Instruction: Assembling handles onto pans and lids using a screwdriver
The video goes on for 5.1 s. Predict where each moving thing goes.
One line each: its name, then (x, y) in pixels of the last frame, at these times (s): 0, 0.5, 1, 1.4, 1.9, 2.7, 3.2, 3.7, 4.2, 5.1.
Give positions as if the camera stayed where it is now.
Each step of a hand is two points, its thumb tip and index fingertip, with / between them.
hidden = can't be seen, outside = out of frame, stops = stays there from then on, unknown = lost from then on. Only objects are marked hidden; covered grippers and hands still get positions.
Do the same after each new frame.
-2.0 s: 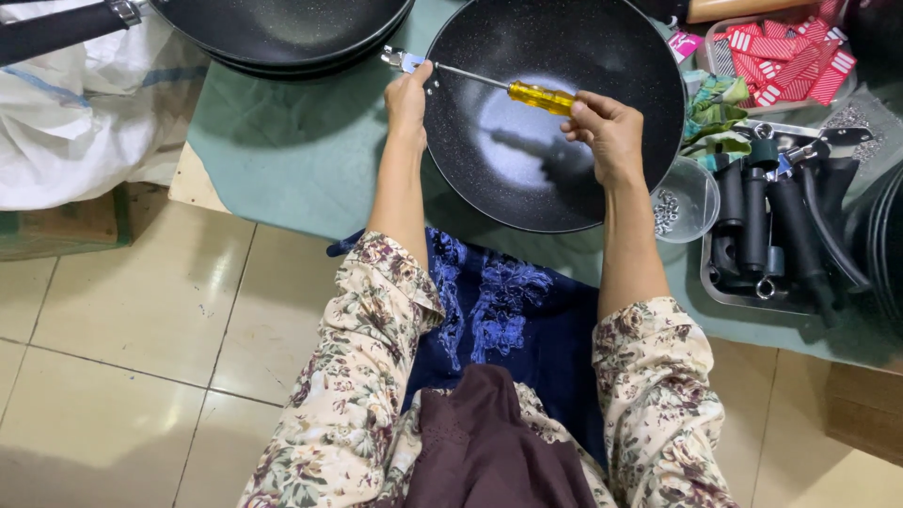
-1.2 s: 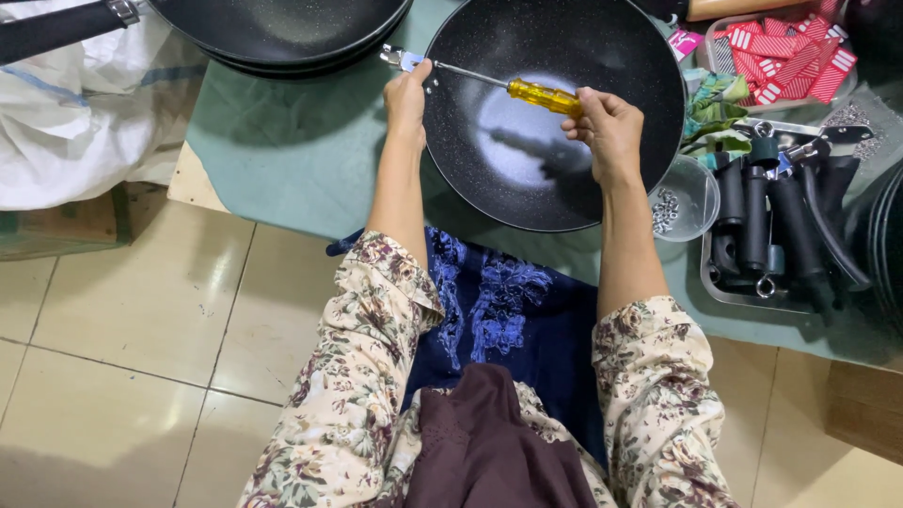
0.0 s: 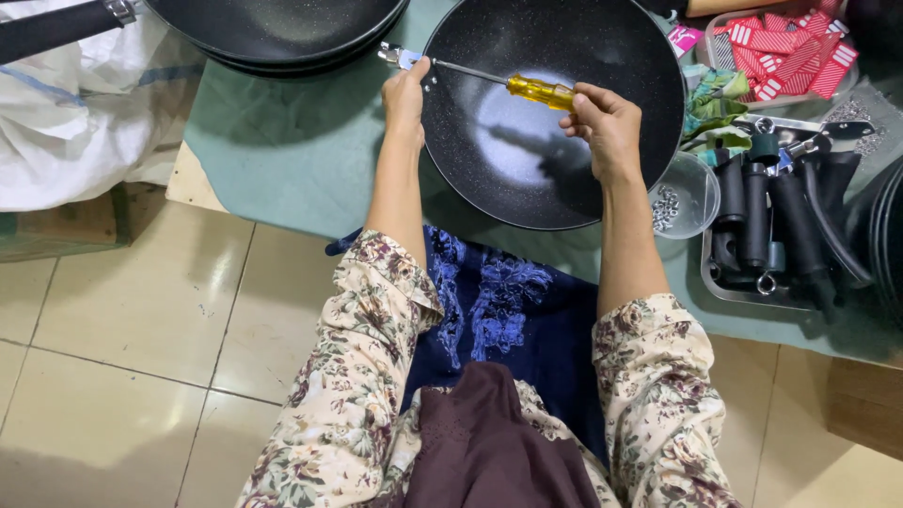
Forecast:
left hand: (427, 61)/(428, 70) (427, 61)/(427, 67) (425, 61)/(426, 66) (425, 62)/(426, 71) (427, 61)/(422, 71) (425, 62)/(411, 82) (426, 62)/(415, 81) stops

